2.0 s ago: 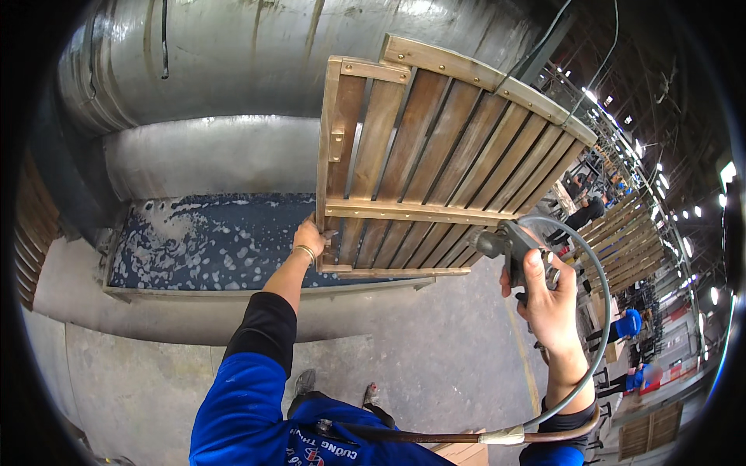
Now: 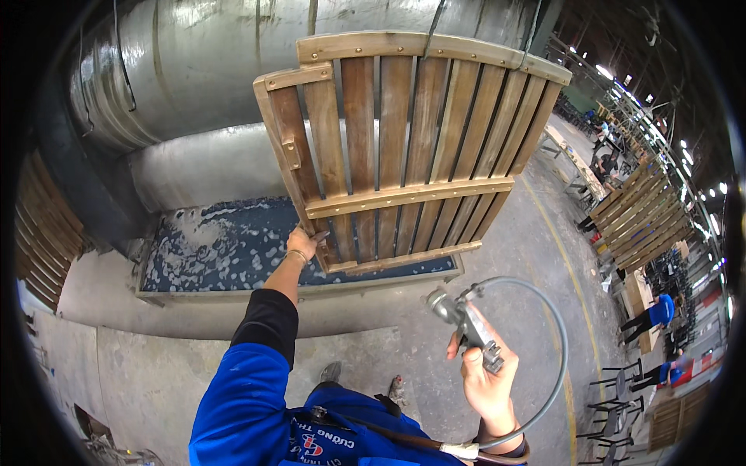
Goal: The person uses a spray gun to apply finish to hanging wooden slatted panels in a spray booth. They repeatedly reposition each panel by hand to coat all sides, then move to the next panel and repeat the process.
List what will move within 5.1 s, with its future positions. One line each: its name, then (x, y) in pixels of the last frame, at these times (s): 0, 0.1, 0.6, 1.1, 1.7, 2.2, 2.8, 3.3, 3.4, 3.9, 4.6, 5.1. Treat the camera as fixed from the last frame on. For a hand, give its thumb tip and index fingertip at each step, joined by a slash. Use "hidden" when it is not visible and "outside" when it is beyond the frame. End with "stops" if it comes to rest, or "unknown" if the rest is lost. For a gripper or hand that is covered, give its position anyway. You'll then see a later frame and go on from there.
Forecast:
hanging wooden slatted panel: (402, 163) (402, 164) (403, 159) (420, 167) (420, 167) (420, 167) (412, 158) (400, 167) (400, 170) (397, 168) (402, 156) (402, 154)
metal spray gun with hose: (464, 322) (481, 313) (483, 323) (498, 386) (502, 389) (448, 360) (469, 329) (525, 320) (507, 347) (575, 279) (583, 252) (597, 258)
left hand: (325, 234)/(312, 225) (325, 234)/(311, 226) (335, 254)/(310, 245) (475, 419)/(478, 410) (474, 420)/(477, 412) (393, 306)/(398, 312) (309, 210)/(294, 190) (307, 244)/(292, 221) (309, 248)/(293, 225) (311, 246)/(296, 231) (305, 235)/(294, 220) (298, 230)/(290, 219)
right hand: (462, 346)/(473, 305) (462, 345)/(479, 299) (479, 349)/(480, 311) (517, 406)/(491, 380) (523, 404)/(495, 380) (464, 372)/(441, 360) (486, 337)/(462, 332) (538, 344)/(523, 309) (528, 368)/(510, 327) (589, 282)/(566, 299) (596, 250)/(576, 264) (609, 258)/(589, 269)

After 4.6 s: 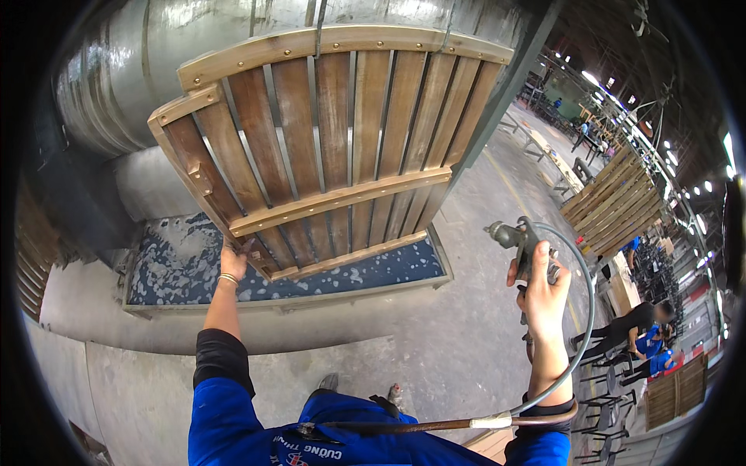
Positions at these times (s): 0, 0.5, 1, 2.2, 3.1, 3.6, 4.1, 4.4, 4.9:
hanging wooden slatted panel: (338, 161) (341, 159) (335, 164) (354, 243) (364, 219) (337, 202) (332, 191) (332, 189) (324, 183)
metal spray gun with hose: (523, 247) (547, 255) (497, 324) (416, 407) (498, 351) (511, 360) (481, 371) (496, 377) (457, 391)
left hand: (250, 242)/(240, 227) (246, 237)/(239, 227) (238, 251)/(234, 242) (228, 289)/(228, 297) (224, 285)/(223, 293) (222, 276)/(228, 277) (228, 273)/(226, 265) (235, 274)/(231, 265) (247, 275)/(240, 268)
right hand: (539, 244)/(517, 263) (561, 253)/(539, 268) (512, 335)/(499, 323) (427, 441)/(415, 399) (514, 375)/(482, 358) (526, 381)/(496, 370) (494, 368)/(472, 379) (515, 391)/(484, 387) (489, 404)/(446, 411)

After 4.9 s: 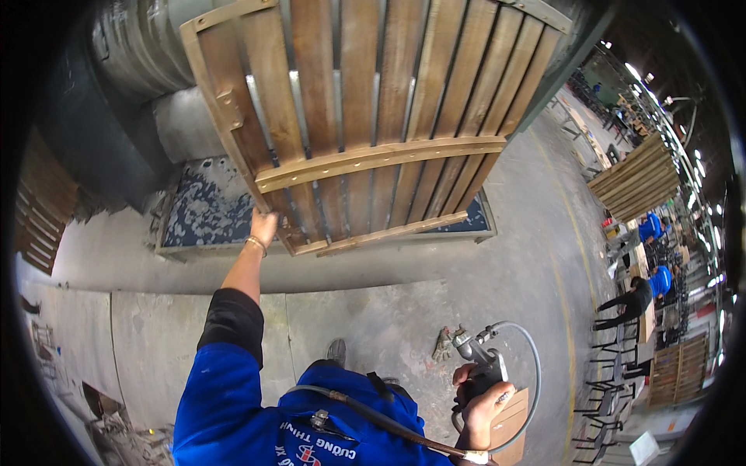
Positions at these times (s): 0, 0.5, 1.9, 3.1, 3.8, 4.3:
hanging wooden slatted panel: (367, 122) (378, 130) (380, 114) (364, 107) (367, 104) (352, 102)
metal spray gun with hose: (480, 358) (447, 347) (591, 311) (551, 322) (689, 206) (594, 356)
right hand: (509, 377)/(464, 377) (466, 351)/(443, 362) (614, 330)/(583, 309) (576, 360)/(541, 319) (702, 233)/(670, 219) (620, 434)/(570, 343)

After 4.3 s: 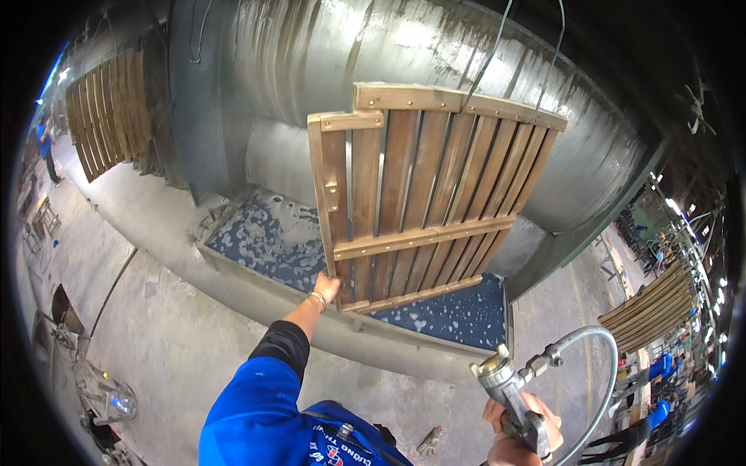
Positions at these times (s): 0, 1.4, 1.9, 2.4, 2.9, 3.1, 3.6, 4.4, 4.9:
hanging wooden slatted panel: (417, 210) (427, 198) (414, 182) (382, 175) (362, 164) stops
metal spray gun with hose: (513, 398) (528, 399) (560, 400) (567, 397) (506, 370) (594, 378) (439, 375) (356, 377) (281, 330)
left hand: (340, 276)/(333, 270) (405, 342)/(385, 313) (382, 254)/(355, 236) (317, 176)/(273, 163) (300, 190)/(261, 174) (293, 198)/(259, 177) (230, 409)/(229, 400) (231, 368)/(227, 362) (192, 360)/(188, 363)
right hand: (526, 457)/(503, 394) (541, 417)/(522, 411) (573, 429)/(542, 414) (566, 428)/(539, 410) (514, 382)/(490, 396) (596, 419)/(565, 389) (444, 378)/(431, 395) (359, 382)/(350, 395) (257, 342)/(294, 332)

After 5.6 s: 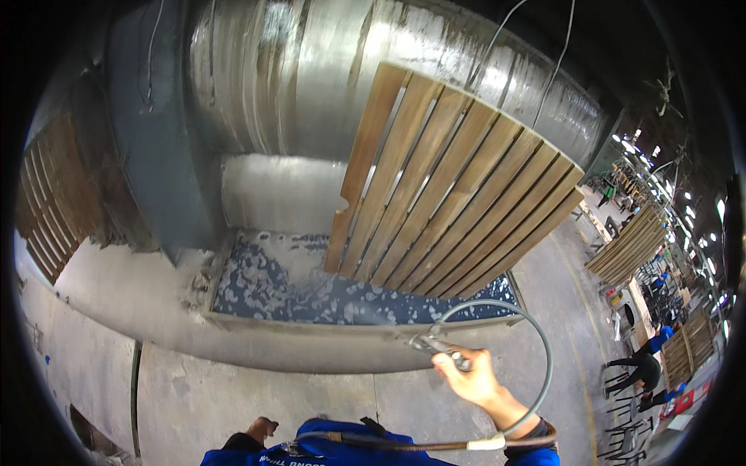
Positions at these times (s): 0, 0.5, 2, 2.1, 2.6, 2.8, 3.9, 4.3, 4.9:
hanging wooden slatted panel: (449, 192) (449, 192) (421, 222) (423, 225) (354, 317) stops
metal spray gun with hose: (438, 348) (661, 100) (551, 435) (556, 432) (551, 463) outside hidden hidden hidden
left hand: (281, 429)/(276, 429) (296, 369)/(293, 371) (303, 308)/(313, 305) (310, 317)/(321, 314) (391, 367)/(373, 347) (361, 378)/(339, 360) (414, 398)/(404, 406) (439, 412)/(434, 417) outside
right hand: (437, 358)/(441, 346) (686, 76)/(658, 109) (568, 445)/(543, 450) (576, 446)/(542, 451) outside/(551, 461) outside (501, 440)/(498, 447) (527, 432)/(524, 438) (544, 437)/(544, 438)

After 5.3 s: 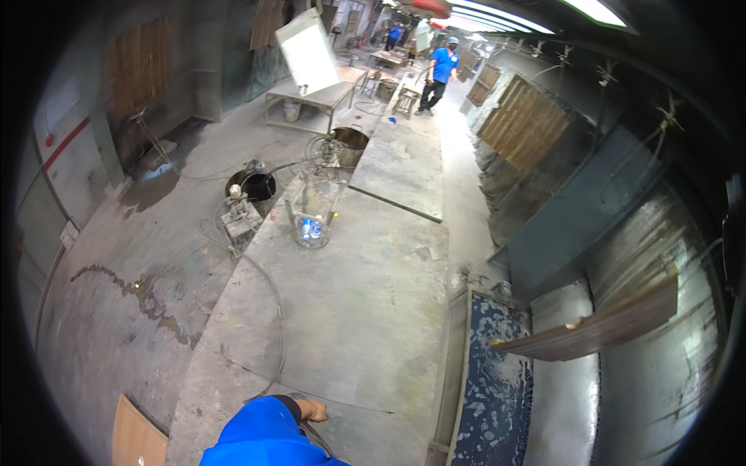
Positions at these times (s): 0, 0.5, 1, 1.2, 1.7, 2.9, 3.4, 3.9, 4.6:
left hand: (323, 419)/(315, 420) (268, 362)/(261, 358) (307, 362)/(304, 362) (331, 373)/(326, 372) (357, 446)/(353, 439) (353, 436)/(346, 430) stops
right hand: outside (379, 463)/outside outside outside outside outside stops

